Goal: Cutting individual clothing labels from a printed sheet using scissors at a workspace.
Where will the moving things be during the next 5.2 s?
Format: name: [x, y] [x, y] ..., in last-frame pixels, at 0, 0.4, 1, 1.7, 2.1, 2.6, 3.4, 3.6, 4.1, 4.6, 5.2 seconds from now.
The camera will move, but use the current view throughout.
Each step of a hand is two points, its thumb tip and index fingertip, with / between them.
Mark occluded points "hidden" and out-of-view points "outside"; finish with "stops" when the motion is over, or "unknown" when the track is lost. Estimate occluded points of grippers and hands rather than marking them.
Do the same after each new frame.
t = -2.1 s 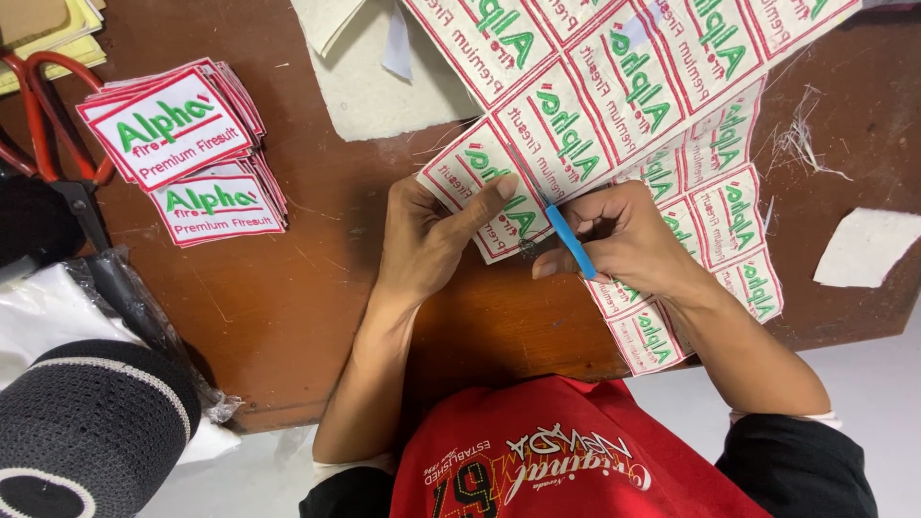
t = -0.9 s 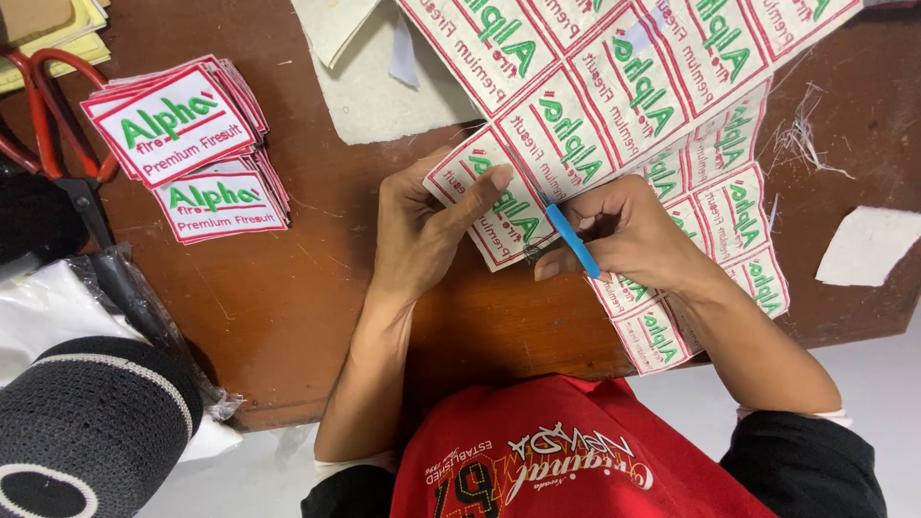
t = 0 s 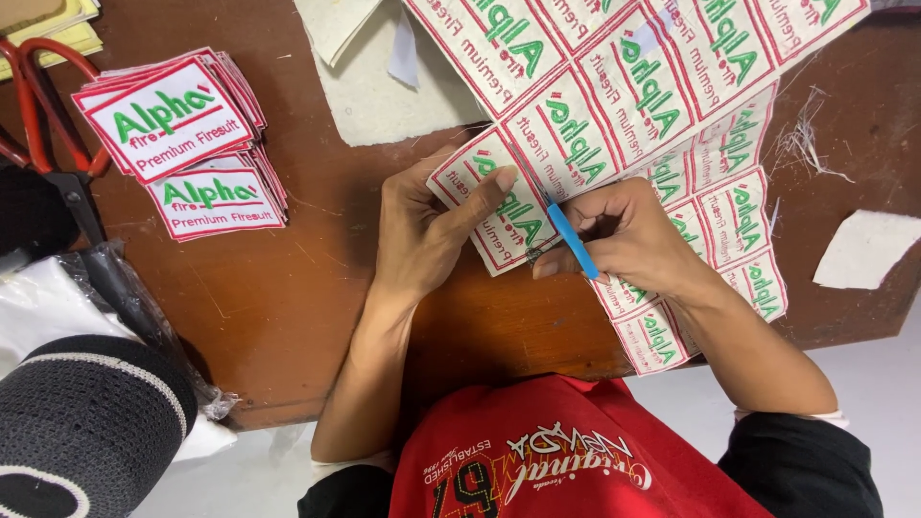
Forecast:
single Alpha label: [494, 201] [495, 203] [495, 203] [494, 205] [493, 209] [492, 205] [489, 213] [489, 212] [492, 214] stops
left hand: [517, 174]/[511, 188] [519, 177]/[513, 192] [519, 175]/[513, 188] [517, 178]/[512, 192] [516, 179]/[512, 190] [516, 178]/[510, 179] [501, 169]/[498, 170] [500, 171]/[500, 168] [498, 169]/[497, 154] [496, 168]/[495, 162] [496, 170]/[496, 164]

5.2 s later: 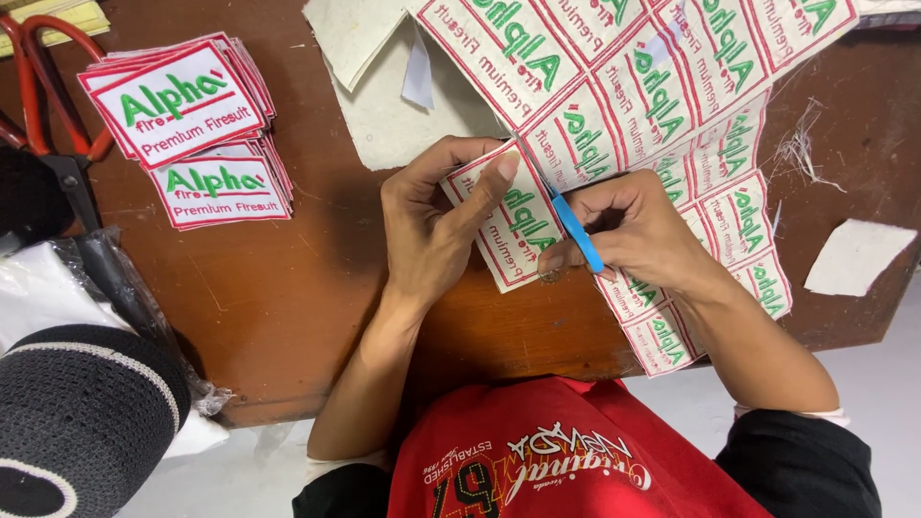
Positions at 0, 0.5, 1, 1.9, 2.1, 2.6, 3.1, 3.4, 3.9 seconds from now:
single Alpha label: [507, 214] [505, 217] [506, 221] [508, 227] [507, 226] [505, 228] [500, 236] [496, 240] [488, 250]
small green thread clump: hidden [546, 279] [545, 282] [541, 291] [541, 289] [537, 293] [525, 306] [516, 310] [502, 319]
left hand: [515, 163]/[513, 158] [515, 165]/[510, 159] [514, 168]/[510, 162] [522, 172]/[518, 162] [523, 173]/[518, 163] [521, 174]/[518, 164] [521, 179]/[518, 170] [519, 184]/[517, 174] [514, 201]/[512, 188]
right hand: [542, 260]/[576, 258] [540, 261]/[576, 258] [535, 260]/[575, 257] [533, 260]/[575, 256] [531, 254]/[572, 253] [534, 255]/[575, 251] [541, 263]/[580, 254] [551, 267]/[581, 258] [564, 270]/[594, 260]

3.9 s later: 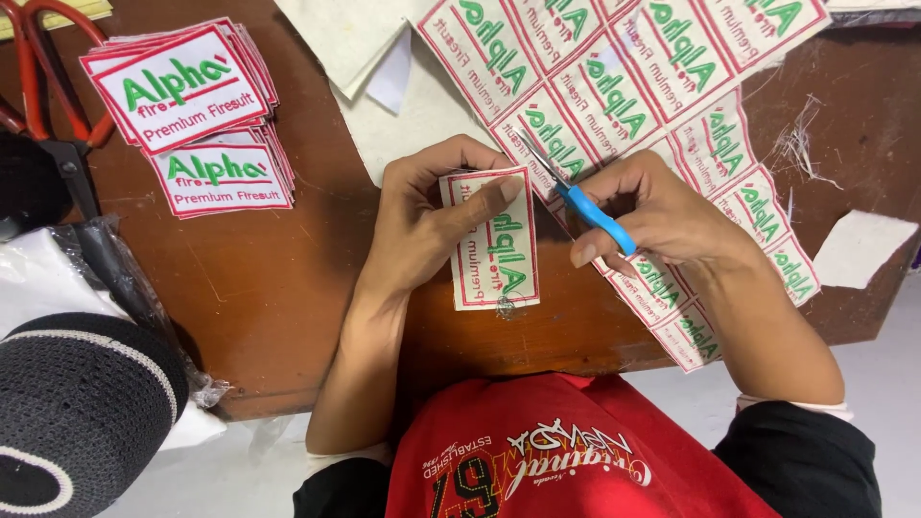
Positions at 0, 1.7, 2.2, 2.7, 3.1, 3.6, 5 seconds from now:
blue-handled scissors: [576, 197] hidden hidden outside [832, 46] [650, 132] [640, 208]
sheet of embroidered labels: [640, 94] hidden hidden [566, 61] [636, 81] [593, 135] [593, 135]
single Alpha label: [491, 239] [437, 225] [454, 250] [388, 103] [444, 64] [455, 247] [500, 247]
small green thread clump: [505, 308] [462, 243] hidden hidden hidden hidden [524, 268]
left hand: [517, 190]/[516, 178] [416, 178]/[438, 164] [461, 207]/[490, 193] outside outside [447, 181]/[444, 210] [514, 236]/[477, 160]

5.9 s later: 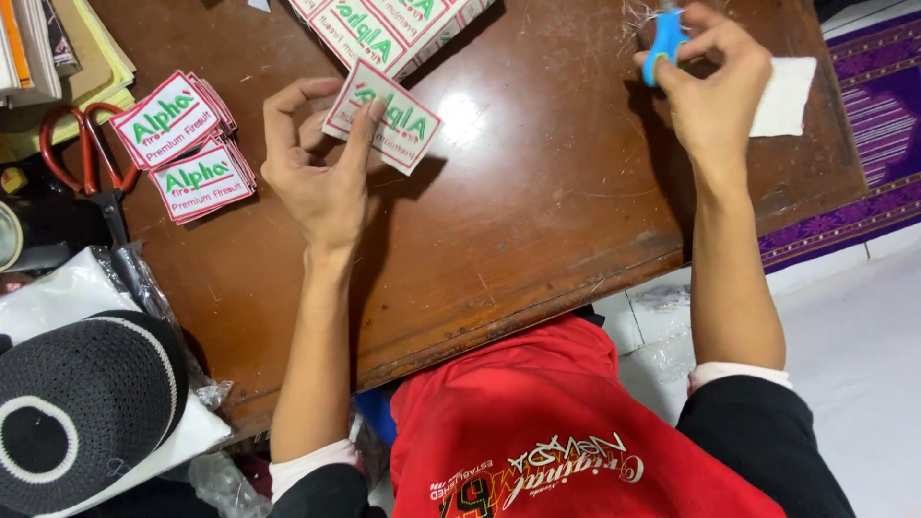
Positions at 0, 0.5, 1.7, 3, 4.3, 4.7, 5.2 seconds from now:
blue-handled scissors: [666, 35] [665, 33] [437, 127] [462, 118] [434, 199] stops
single Alpha label: [383, 117] [374, 131] [359, 181] [376, 160] [319, 164] stops
left hand: [376, 105]/[333, 92] [354, 119]/[326, 94] [365, 162]/[356, 151] [412, 170]/[409, 157] [375, 169]/[356, 154] stops
right hand: [646, 60]/[674, 62] [621, 62]/[660, 55] [434, 173]/[454, 165] [444, 162]/[474, 139] [434, 244]/[452, 218] [433, 246]/[451, 220] [427, 243]/[431, 226]

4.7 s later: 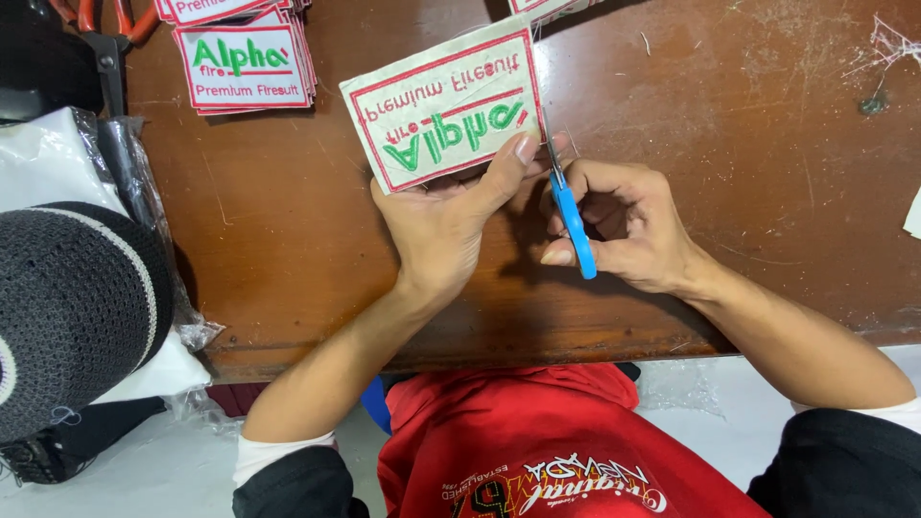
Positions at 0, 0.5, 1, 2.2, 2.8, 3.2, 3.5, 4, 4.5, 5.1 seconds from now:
blue-handled scissors: [566, 199] [563, 197] [557, 201] [555, 194] [560, 196] [561, 197] [581, 210] [589, 220] [582, 220] [581, 216]
single Alpha label: [443, 105] [439, 107] [447, 125] [424, 99] [429, 103] [435, 104] [478, 127] [493, 143] [479, 140] [479, 134]
left hand: [529, 139]/[506, 119] [530, 140]/[506, 111] [536, 154]/[505, 124] [515, 134]/[491, 113] [521, 139]/[493, 105] [527, 143]/[498, 106] [555, 168]/[529, 121] [565, 176]/[552, 143] [562, 173]/[542, 143] [563, 163]/[549, 149]
right hand: [547, 259]/[578, 232] [541, 254]/[550, 232] [536, 261]/[542, 198] [599, 228]/[583, 226] [583, 248]/[568, 201] [579, 261]/[559, 198] [558, 291]/[538, 183] [559, 306]/[538, 208] [533, 273]/[550, 220] [531, 270]/[559, 223]

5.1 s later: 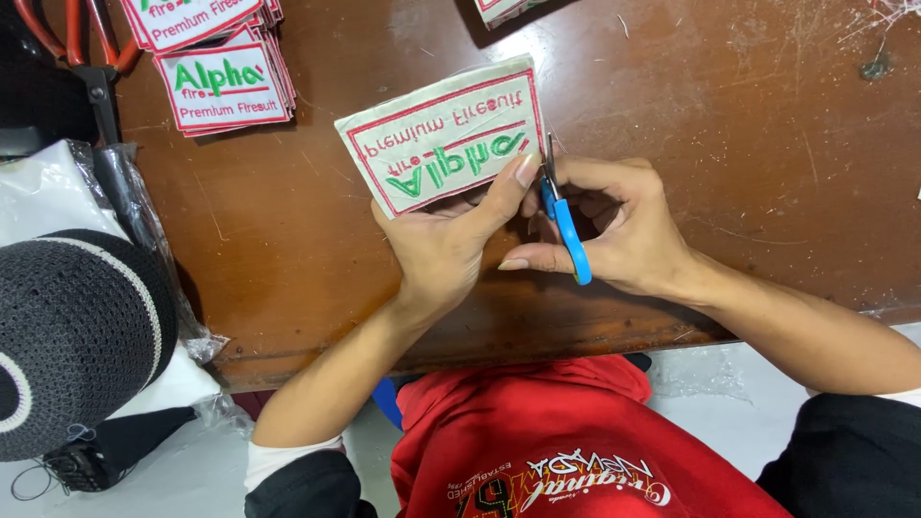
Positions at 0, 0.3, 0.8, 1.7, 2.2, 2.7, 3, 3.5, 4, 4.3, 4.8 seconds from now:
left hand: [529, 159]/[515, 146] [530, 161]/[515, 147] [530, 155]/[522, 143] [532, 156]/[521, 144] [535, 157]/[522, 151] [534, 158]/[528, 150] [535, 161]/[525, 155] [527, 157]/[517, 141] [522, 158]/[505, 130] stops

